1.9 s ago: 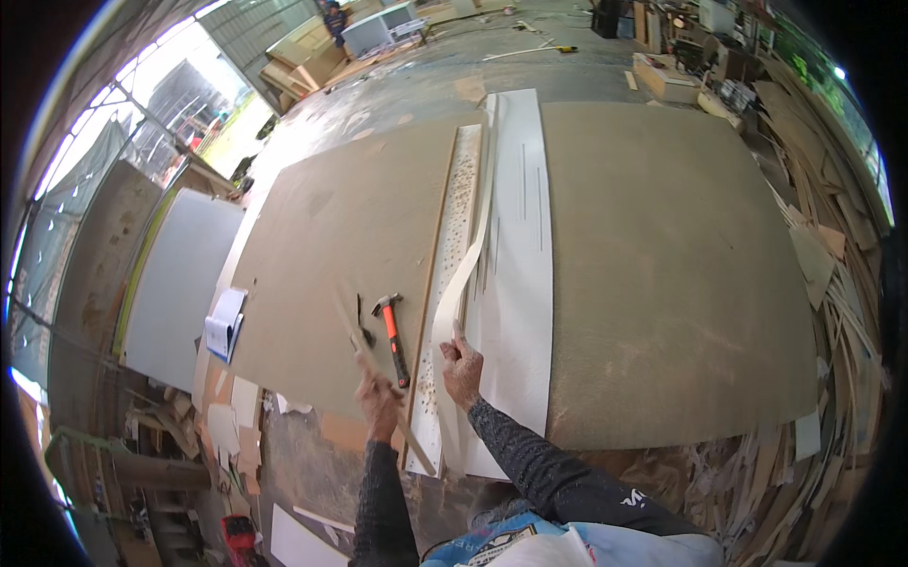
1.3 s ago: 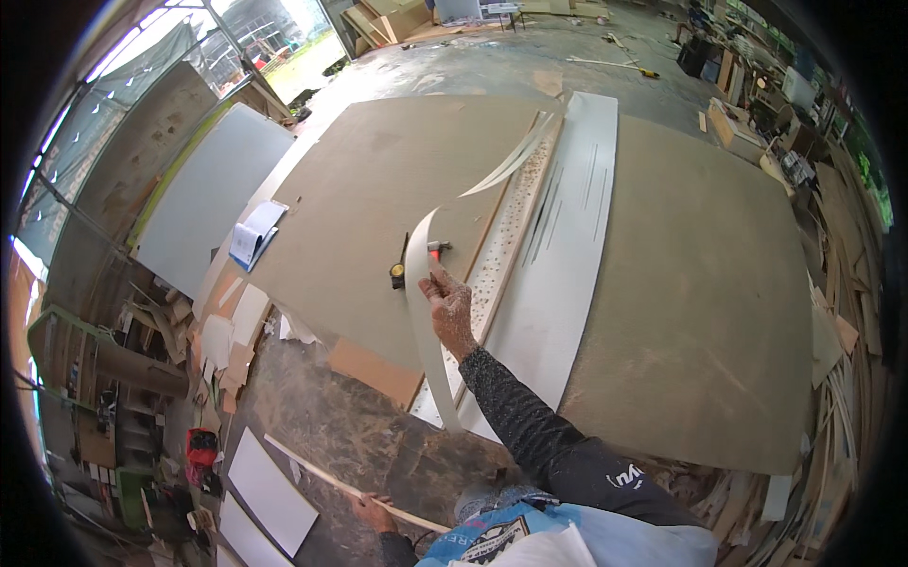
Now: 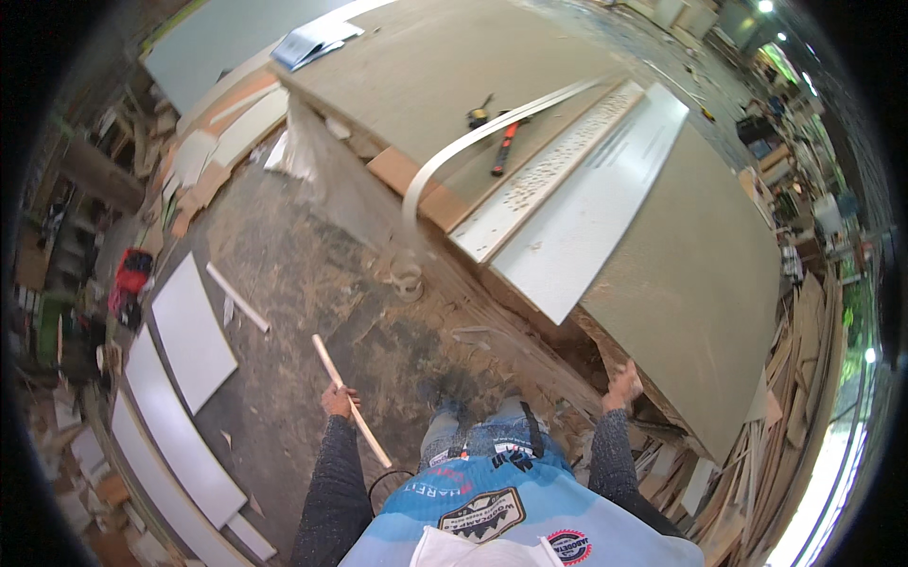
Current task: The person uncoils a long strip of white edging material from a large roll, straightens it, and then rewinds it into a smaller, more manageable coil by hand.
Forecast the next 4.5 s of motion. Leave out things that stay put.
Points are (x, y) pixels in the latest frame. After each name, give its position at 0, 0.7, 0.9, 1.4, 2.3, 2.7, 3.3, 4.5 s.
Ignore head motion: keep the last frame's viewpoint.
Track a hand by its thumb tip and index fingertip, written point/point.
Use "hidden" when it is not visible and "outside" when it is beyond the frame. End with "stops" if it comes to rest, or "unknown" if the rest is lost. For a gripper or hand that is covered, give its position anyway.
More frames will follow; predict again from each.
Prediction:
roll of white edge banding: (409, 282) (409, 282) (409, 282) (409, 282) (409, 282) (409, 282) (409, 282) (425, 295)
thin wooden stick: (350, 403) (483, 379) (482, 380) (476, 380) (435, 338) (355, 314) (388, 103) hidden
left hand: (341, 388)/(342, 385) (482, 400)/(480, 399) (483, 400)/(482, 401) (479, 400)/(477, 399) (429, 355)/(431, 350) (340, 324)/(345, 314) (332, 395)/(334, 401) (351, 407)/(338, 410)
right hand: (631, 361)/(620, 365) (695, 418)/(676, 430) (701, 426)/(681, 441) (701, 436)/(684, 448) (430, 384)/(425, 373) (364, 347)/(361, 349) (366, 107)/(373, 106) (411, 309)/(422, 304)

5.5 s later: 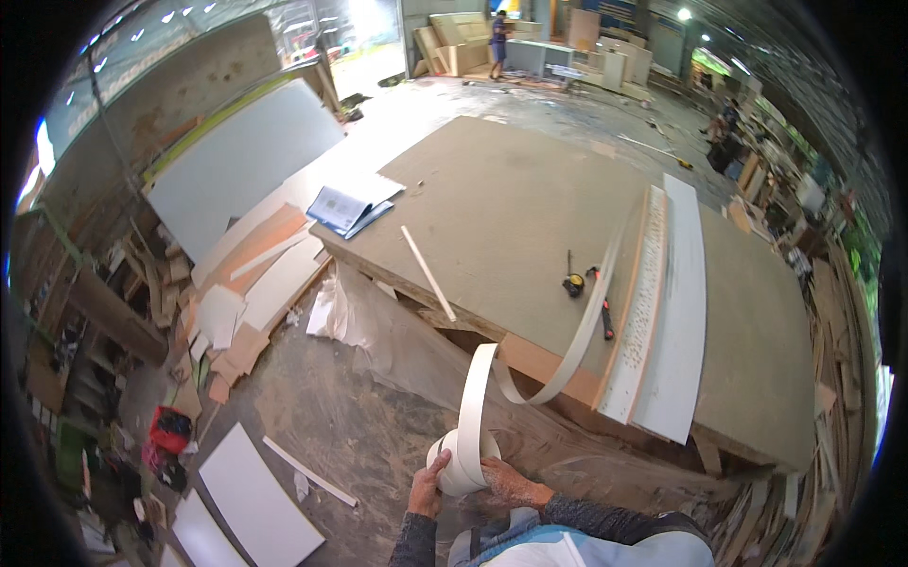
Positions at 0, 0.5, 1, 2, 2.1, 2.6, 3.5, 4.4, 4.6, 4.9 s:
roll of white edge banding: (463, 461) (467, 470) (462, 459) (395, 343) (379, 339) (397, 327) (418, 357) (408, 329) (427, 339) (417, 351)
left hand: (444, 453)/(451, 451) (450, 468)/(454, 449) (453, 468)/(442, 443) (367, 387)/(350, 354) (353, 375)/(347, 343) (399, 369)/(375, 322) (423, 369)/(420, 328) (407, 344)/(384, 326) (442, 366)/(405, 324) (444, 366)/(413, 313)
right hand: (479, 498)/(464, 472) (483, 516)/(482, 477) (479, 500)/(492, 469) (550, 364)/(545, 346) (548, 394)/(546, 372) (459, 334)/(454, 262) (430, 368)/(423, 331) (410, 336)/(423, 304) (430, 340)/(431, 312) (423, 351)/(415, 323)

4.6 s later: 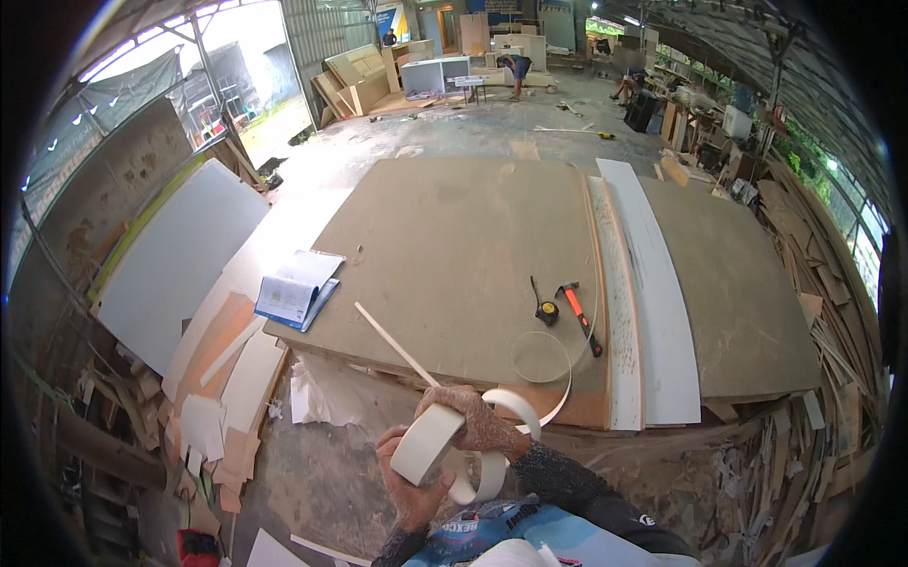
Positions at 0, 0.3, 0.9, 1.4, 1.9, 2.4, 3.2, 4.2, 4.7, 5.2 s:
roll of white edge banding: (427, 442) (420, 454) (434, 462) (441, 484) (401, 464) (452, 451) (474, 484) (412, 463) (407, 463) (403, 464)
left hand: (453, 468)/(400, 436) (454, 464)/(403, 418) (437, 496)/(397, 438) (434, 499)/(436, 462) (386, 473)/(397, 465) (445, 468)/(461, 454) (476, 513)/(471, 453) (393, 483)/(379, 432) (407, 473)/(369, 435) (404, 483)/(367, 439)
right hand: (430, 442)/(421, 416) (425, 451)/(409, 430) (428, 464)/(414, 448) (430, 468)/(429, 472) (455, 471)/(463, 472) (432, 483)/(454, 453) (477, 505)/(474, 472) (424, 488)/(419, 439) (404, 477)/(415, 436) (406, 476)/(412, 441)

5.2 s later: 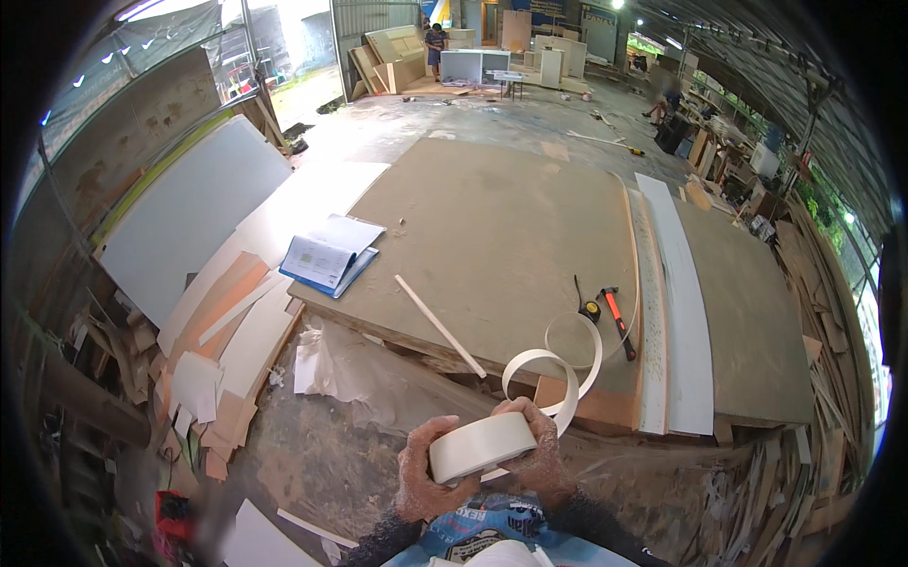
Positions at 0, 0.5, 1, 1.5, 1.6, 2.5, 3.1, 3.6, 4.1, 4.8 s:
roll of white edge banding: (481, 447) (478, 443) (471, 431) (488, 434) (488, 428) (545, 388) (563, 366) (557, 360) (547, 368) (533, 366)
left hand: (478, 468)/(449, 419) (474, 456)/(453, 413) (469, 446)/(443, 405) (477, 452)/(455, 411) (479, 444)/(459, 406) (534, 405)/(520, 354) (547, 380)/(538, 328) (551, 383)/(537, 329) (542, 387)/(533, 337) (533, 379)/(520, 333)
right hand: (481, 460)/(492, 423) (484, 457)/(481, 415) (471, 445)/(485, 400) (484, 442)/(501, 404) (486, 441)/(501, 400) (551, 410)/(542, 359) (568, 382)/(569, 335) (558, 382)/(551, 337) (553, 390)/(539, 344) (536, 383)/(531, 336)

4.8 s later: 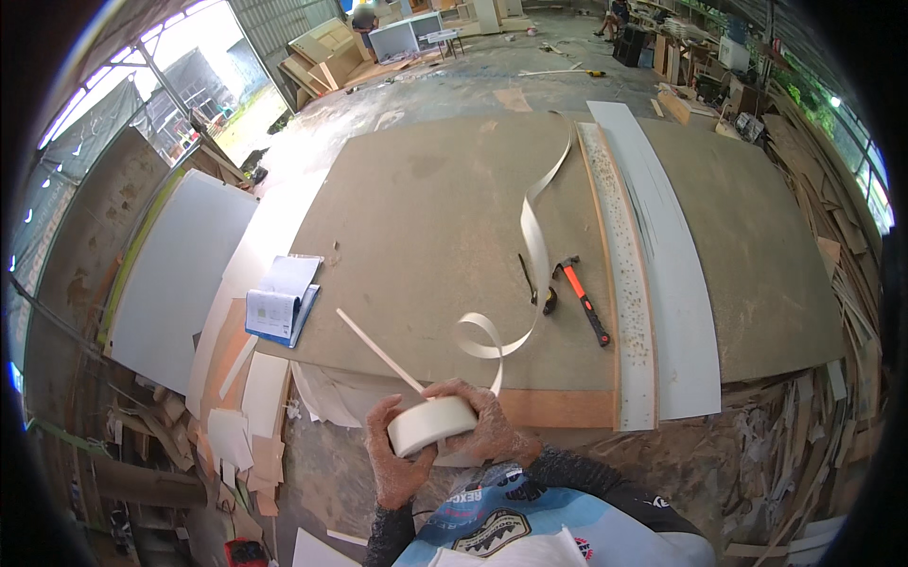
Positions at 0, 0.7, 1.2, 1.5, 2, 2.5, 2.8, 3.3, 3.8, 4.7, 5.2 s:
roll of white edge banding: (431, 425) (391, 417) (329, 411) (295, 404) (267, 392) (256, 353) (242, 339) (251, 335) (217, 317) (221, 298) (241, 262)
left hand: (436, 437)/(403, 397) (393, 434)/(370, 390) (333, 423)/(307, 387) (301, 416)/(273, 386) (272, 404)/(241, 379) (256, 363)/(234, 338) (248, 353)/(234, 322) (245, 336)/(252, 322) (217, 319)/(223, 316) (224, 295)/(231, 297) (233, 253)/(249, 260)
right hand: (441, 440)/(425, 391) (398, 435)/(375, 394) (336, 424)/(323, 390) (305, 416)/(293, 385) (272, 399)/(265, 372) (262, 363)/(262, 340) (244, 350)/(235, 329) (241, 314)/(245, 293) (216, 301)/(227, 301) (216, 284)/(224, 282) (244, 259)/(251, 256)

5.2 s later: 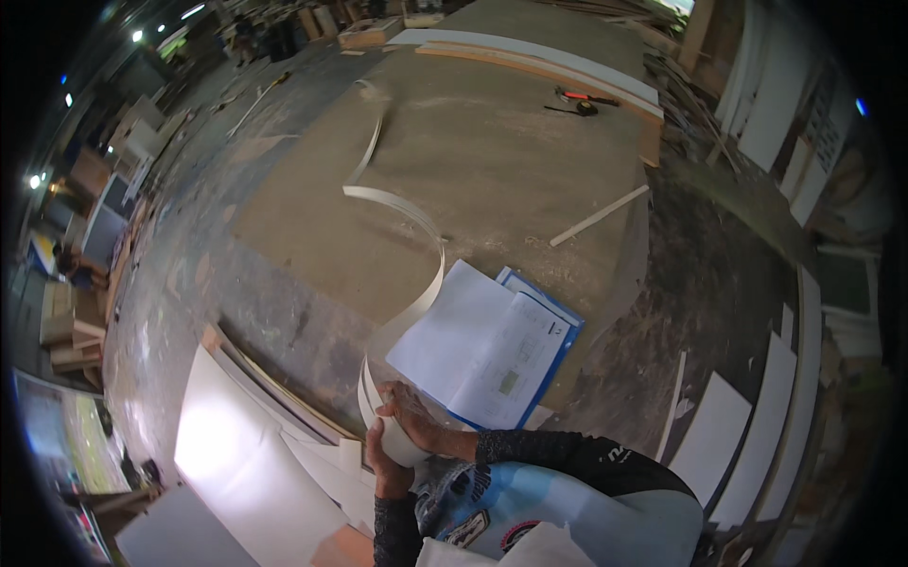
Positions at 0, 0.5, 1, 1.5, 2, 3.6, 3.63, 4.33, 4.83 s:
roll of white edge banding: (390, 422) (296, 386) (218, 353) (171, 309) (124, 273) (107, 260) (106, 261) (109, 239) (125, 205)
left hand: (374, 423)/(396, 399) (291, 389)/(307, 373) (213, 375)/(221, 344) (156, 315)/(173, 297) (119, 283)/(125, 269) (95, 254)/(100, 253) (94, 254)/(98, 252) (95, 228)/(101, 225) (112, 200)/(119, 196)
right hand: (382, 417)/(376, 407) (291, 373)/(290, 369) (221, 309)/(219, 316) (252, 233)/(256, 240) (176, 215)/(165, 238) (146, 219)/(149, 221) (146, 219)/(149, 221) (152, 211)/(154, 212) (164, 166)/(166, 167)

